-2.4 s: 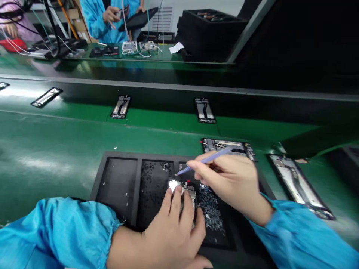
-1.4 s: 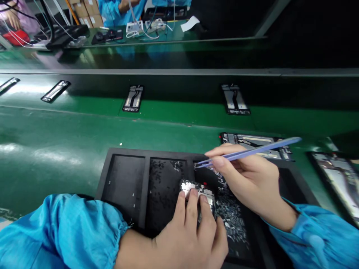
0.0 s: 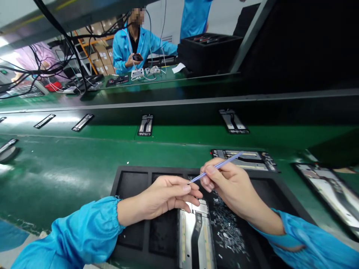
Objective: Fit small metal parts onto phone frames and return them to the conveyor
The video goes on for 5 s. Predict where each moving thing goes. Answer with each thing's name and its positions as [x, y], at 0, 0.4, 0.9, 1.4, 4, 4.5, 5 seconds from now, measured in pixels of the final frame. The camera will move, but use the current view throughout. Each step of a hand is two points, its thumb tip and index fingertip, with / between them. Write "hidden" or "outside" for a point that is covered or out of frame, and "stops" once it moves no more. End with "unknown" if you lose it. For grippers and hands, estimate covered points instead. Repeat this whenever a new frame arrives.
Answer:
purple tweezers: [216, 167] [225, 168] [223, 171] [214, 180] hidden hidden [225, 163]
phone frame with flex cable: [196, 235] [196, 235] [196, 235] [196, 235] [151, 120] [173, 125] [173, 125]
phone frame with flex cable: [146, 125] [146, 125] [146, 125] [146, 125] [146, 125] [191, 117] [205, 242]
left hand: [195, 189]/[199, 192] [196, 189]/[191, 190] [197, 190]/[192, 194] [182, 193]/[184, 194] [157, 118]/[151, 113] [183, 120]/[174, 116] [193, 246]/[160, 201]
right hand: [204, 166]/[204, 175] [209, 166]/[208, 173] [204, 170]/[207, 179] [196, 176]/[211, 180] unknown

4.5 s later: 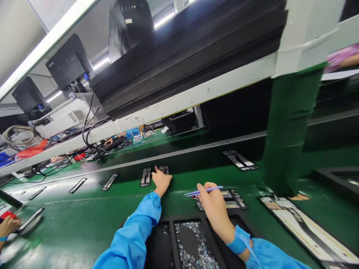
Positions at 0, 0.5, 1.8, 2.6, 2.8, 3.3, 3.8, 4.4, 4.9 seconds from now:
purple tweezers: hidden [188, 205] hidden [204, 227] [202, 230] [190, 213] [169, 216] stops
phone frame with flex cable: [163, 173] outside outside outside outside outside outside outside outside
left hand: [169, 173]/[163, 170] outside/[151, 251] [182, 243]/[176, 239] [180, 232]/[178, 234] [179, 230]/[177, 232] outside outside outside outside

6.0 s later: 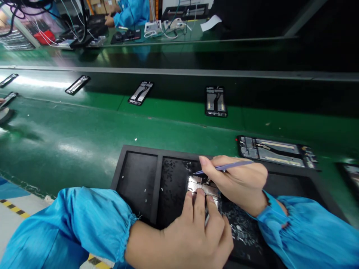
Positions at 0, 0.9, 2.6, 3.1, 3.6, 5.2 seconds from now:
purple tweezers: [223, 167] [223, 167] [212, 156] [202, 162] [199, 176] [241, 172]
right hand: [201, 157]/[207, 172] [201, 156]/[208, 173] [193, 155]/[191, 161] [185, 165]/[180, 162] [186, 178]/[181, 175] [220, 164]/[235, 172]

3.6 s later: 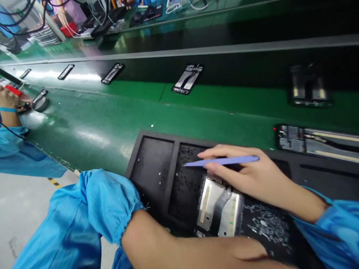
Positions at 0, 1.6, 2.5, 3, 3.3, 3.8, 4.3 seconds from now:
purple tweezers: [222, 161] [278, 160] [305, 159] [298, 132] [339, 124] [287, 137] [284, 137]
phone frame with flex cable: [219, 211] [219, 211] [219, 211] [219, 211] [224, 205] [221, 210] [227, 213]
left hand: outside [205, 152]/[207, 161] [211, 161]/[213, 159] [219, 157]/[214, 156] [220, 223]/[209, 175] [228, 197]/[214, 162] [228, 207]/[213, 165]
right hand: [205, 162]/[200, 160] [250, 150]/[270, 159] [281, 147]/[301, 158] [286, 123]/[295, 131] [339, 112]/[311, 120] [283, 131]/[263, 137] [279, 131]/[263, 140]

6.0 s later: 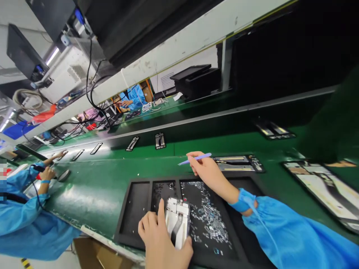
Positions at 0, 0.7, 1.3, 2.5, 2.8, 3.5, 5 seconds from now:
purple tweezers: hidden [199, 180] [202, 182] [182, 178] [181, 178] [187, 173] [187, 168]
phone frame with flex cable: [177, 225] [178, 214] [180, 211] [182, 216] [184, 217] [185, 219] [184, 227]
left hand: [179, 238]/[161, 201] [192, 249]/[205, 236] [191, 233]/[205, 235] [194, 238]/[204, 238] [195, 240]/[205, 239] [196, 241]/[206, 241] [166, 176]/[166, 178]

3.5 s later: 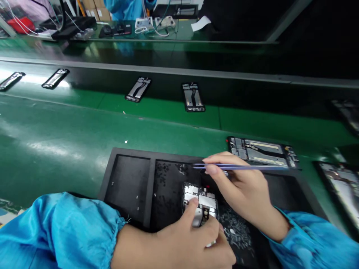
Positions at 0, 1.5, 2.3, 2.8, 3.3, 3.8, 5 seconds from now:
purple tweezers: [240, 167] [250, 162] [268, 171] [263, 169] [253, 168] [221, 164] [228, 160]
phone frame with flex cable: [201, 222] [198, 233] stops
left hand: [220, 258]/[228, 252] [204, 173]/[196, 172] [211, 173]/[193, 163] [196, 173]/[195, 155] [195, 172]/[193, 154] [187, 181]/[187, 182] [193, 188]/[191, 187]
right hand: [207, 166]/[203, 165] [226, 159]/[215, 162] [244, 166]/[232, 166] [235, 167]/[238, 169] [225, 166]/[229, 169] [209, 172]/[204, 171] [213, 168]/[213, 170]

